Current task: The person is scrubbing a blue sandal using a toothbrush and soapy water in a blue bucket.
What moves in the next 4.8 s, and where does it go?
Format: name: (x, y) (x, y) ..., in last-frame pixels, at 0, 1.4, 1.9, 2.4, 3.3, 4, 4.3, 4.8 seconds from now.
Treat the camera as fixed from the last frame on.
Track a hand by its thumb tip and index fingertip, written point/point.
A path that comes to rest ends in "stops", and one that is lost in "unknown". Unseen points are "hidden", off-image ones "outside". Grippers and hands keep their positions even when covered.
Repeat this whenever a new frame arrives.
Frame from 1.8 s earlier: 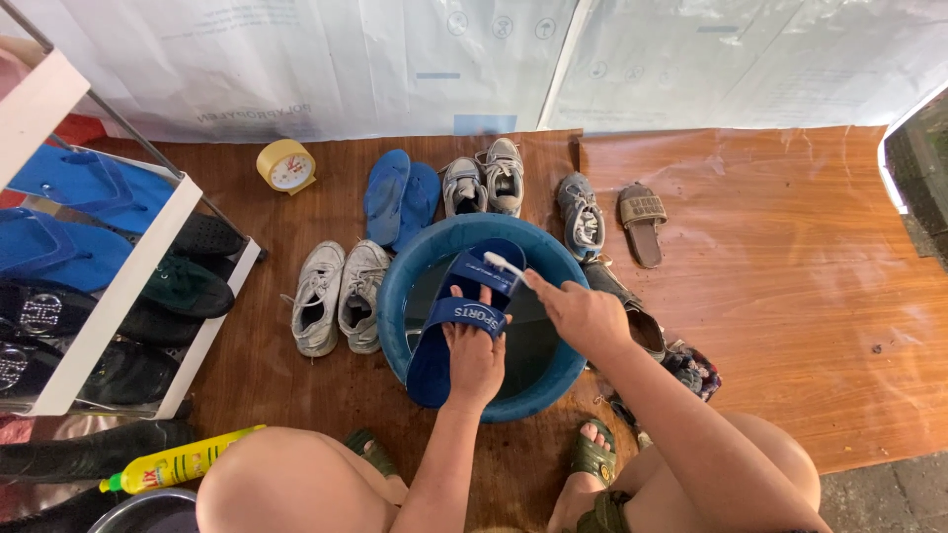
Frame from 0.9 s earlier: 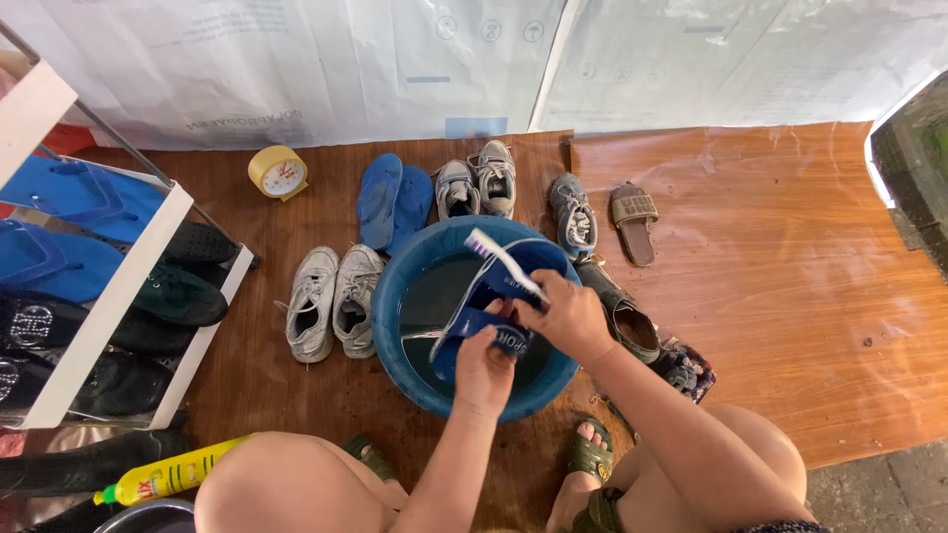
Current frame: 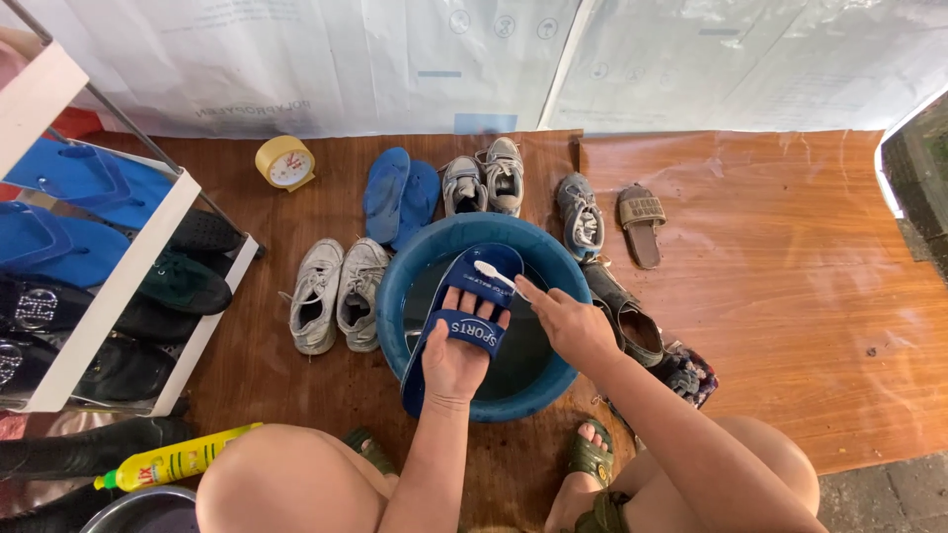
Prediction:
navy blue slide sandal: (462, 323) (439, 332) (433, 330) (431, 332) (430, 334) (445, 326) (444, 321) (447, 315)
white toothbrush: (508, 283) (484, 310) (468, 338) (484, 316) (483, 324) (489, 318) (484, 334) (490, 334)
left hand: (437, 316)/(457, 274) (489, 329)/(492, 344) (481, 333)/(473, 292) (484, 331)/(472, 288) (495, 343)/(468, 285) (391, 313)/(448, 270) (372, 320)/(434, 270) (364, 322)/(427, 271)
right hand: (537, 306)/(522, 278) (515, 333)/(490, 310) (507, 354)/(483, 333) (520, 331)/(496, 311) (517, 337)/(494, 318) (523, 335)/(500, 310) (518, 348)/(494, 320) (519, 355)/(499, 329)

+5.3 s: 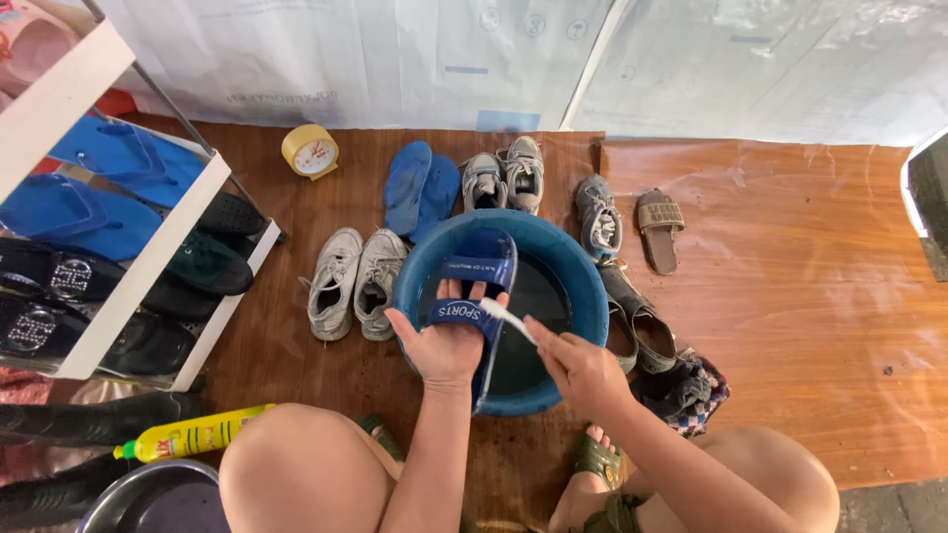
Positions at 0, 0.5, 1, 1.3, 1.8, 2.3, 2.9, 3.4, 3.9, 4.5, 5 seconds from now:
navy blue slide sandal: (470, 312) (486, 314) (507, 311) (503, 303) (520, 300) (560, 323) (539, 320) (530, 318) (449, 344) (427, 344) (452, 336)
white toothbrush: (517, 324) (517, 333) (532, 319) (537, 370) (558, 344) (589, 323) (587, 301) (579, 272) (554, 285) (525, 304) (518, 291)
left hand: (383, 310)/(441, 268) (397, 309)/(461, 274) (431, 301)/(489, 273) (427, 293)/(481, 261) (445, 289)/(492, 262) (473, 309)/(531, 275) (458, 294)/(514, 268) (455, 299)/(502, 280) (460, 313)/(478, 297) (417, 311)/(457, 295) (475, 302)/(497, 290)
right hand: (541, 351)/(526, 320) (530, 373)/(528, 335) (536, 366)/(537, 329) (540, 408)/(543, 374) (557, 381)/(565, 348) (593, 366)/(595, 333) (598, 343)/(601, 301) (624, 296)/(593, 271) (564, 309)/(565, 298) (544, 322)/(540, 315) (545, 313)/(525, 291)

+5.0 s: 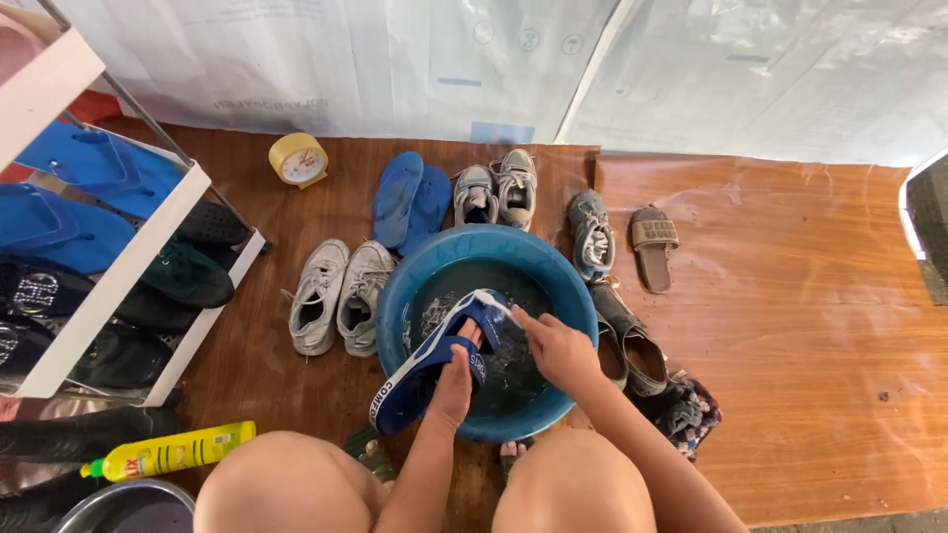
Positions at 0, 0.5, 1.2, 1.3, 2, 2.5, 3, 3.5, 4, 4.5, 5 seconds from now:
navy blue slide sandal: (437, 358) (460, 368) (458, 327) (456, 329) (441, 329) (447, 324) (445, 320) (435, 317) (441, 322) stops
white toothbrush: (507, 311) (526, 335) (514, 345) (511, 331) (510, 325) (513, 328) (496, 336) (499, 342) (493, 329) (501, 346) (493, 345)
left hand: (460, 326)/(485, 310) (563, 380)/(521, 361) (501, 342)/(512, 291) (498, 344)/(502, 288) (489, 339)/(480, 289) (498, 331)/(484, 277) (394, 307)/(455, 265) (367, 312)/(428, 264) (379, 313)/(437, 270) (373, 310)/(437, 268) (380, 313)/(444, 274)
right hand: (534, 335)/(514, 311) (556, 363)/(537, 336) (538, 371)/(521, 344) (535, 361)/(520, 337) (533, 354)/(517, 326) (532, 358)/(519, 331) (517, 364)/(502, 333) (518, 368)/(504, 341) (516, 355)/(499, 327) (525, 369)/(507, 341) (521, 364)/(500, 336)

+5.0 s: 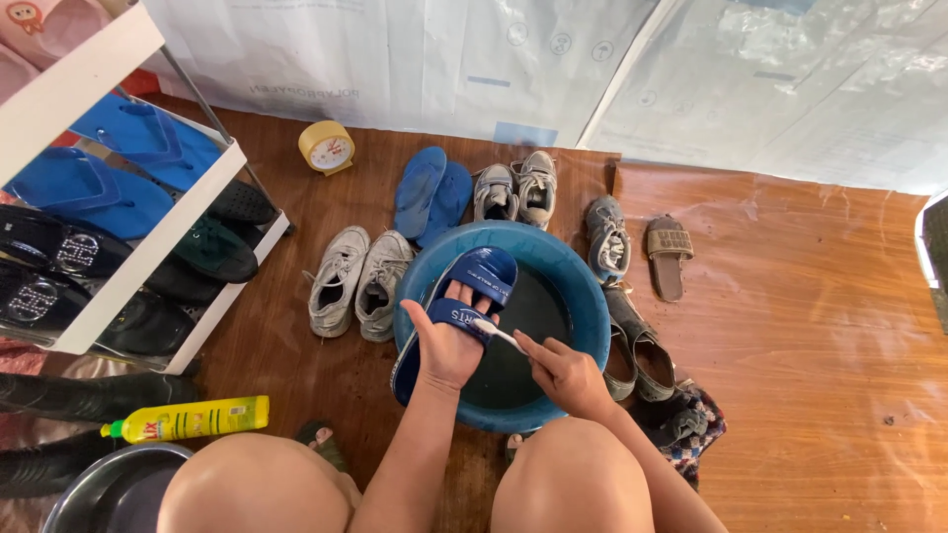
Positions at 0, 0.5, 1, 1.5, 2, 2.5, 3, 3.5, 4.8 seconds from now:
white toothbrush: (508, 339) (499, 325) (514, 341) (509, 322) (511, 322) (501, 351) (500, 361) (500, 353) (498, 330)
left hand: (399, 301)/(462, 268) (412, 300)/(481, 272) (368, 302)/(431, 259) (383, 312)/(438, 269) (382, 310)/(435, 275) (375, 312)/(428, 281) (368, 304)/(419, 268) (367, 303)/(419, 268) (381, 317)/(433, 274)
right hand: (535, 359)/(516, 330) (532, 346)/(509, 320) (539, 361)/(521, 335) (523, 347)/(511, 315) (523, 348)/(513, 319) (514, 368)/(499, 342) (515, 375)/(496, 352) (512, 368)/(497, 345) (512, 356)/(499, 326)

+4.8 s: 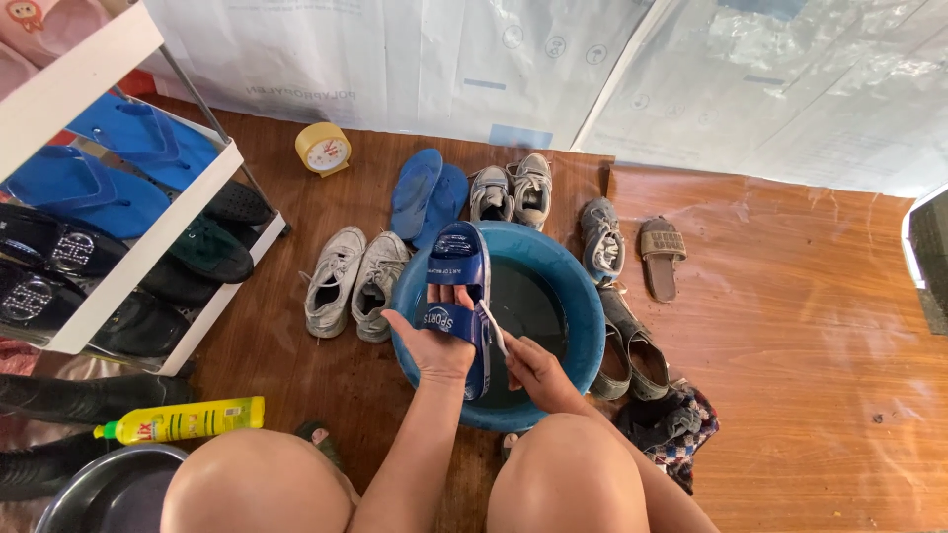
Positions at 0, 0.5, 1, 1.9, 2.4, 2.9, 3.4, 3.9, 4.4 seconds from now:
navy blue slide sandal: (459, 311) (451, 302) (457, 305) (458, 305) (462, 308) (453, 318) (455, 327) (451, 324) (440, 324)
white toothbrush: (496, 332) (494, 372) (493, 356) (505, 328) (504, 318) (499, 322) (502, 319) (509, 316) (505, 324)
left hand: (380, 318)/(433, 275) (378, 308)/(423, 268) (385, 310)/(432, 273) (383, 302)/(443, 261) (396, 303)/(457, 265) (409, 299)/(474, 270) (503, 333)/(502, 305) (518, 354)/(512, 324) (500, 360)/(482, 348)
right hand: (510, 358)/(498, 328) (499, 398)/(493, 361) (494, 374)/(492, 335) (518, 362)/(512, 328) (518, 347)/(510, 313) (520, 351)/(507, 316) (525, 347)/(510, 313) (532, 346)/(517, 310) (533, 351)/(516, 314)

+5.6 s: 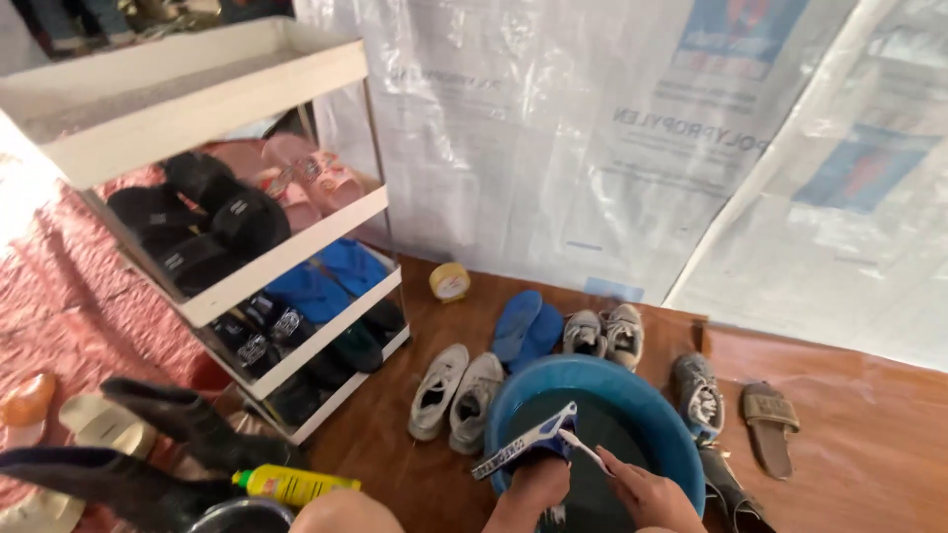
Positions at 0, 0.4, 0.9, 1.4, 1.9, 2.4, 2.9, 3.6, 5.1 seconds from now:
navy blue slide sandal: hidden (536, 454) (528, 450) (531, 448) (518, 456) (508, 449) (524, 450) (529, 451) (544, 454)
white toothbrush: (591, 455) (590, 454) (593, 432) (607, 422) (616, 451) (590, 488) (587, 420) (585, 431) (591, 432)
right hand: (617, 491)/(604, 452) (612, 491)/(599, 458) (609, 466)/(600, 436) (616, 448)/(607, 426) (626, 479)/(620, 456) (608, 507)/(592, 489) (611, 453)/(591, 424) (609, 466)/(588, 437) (618, 469)/(597, 439)

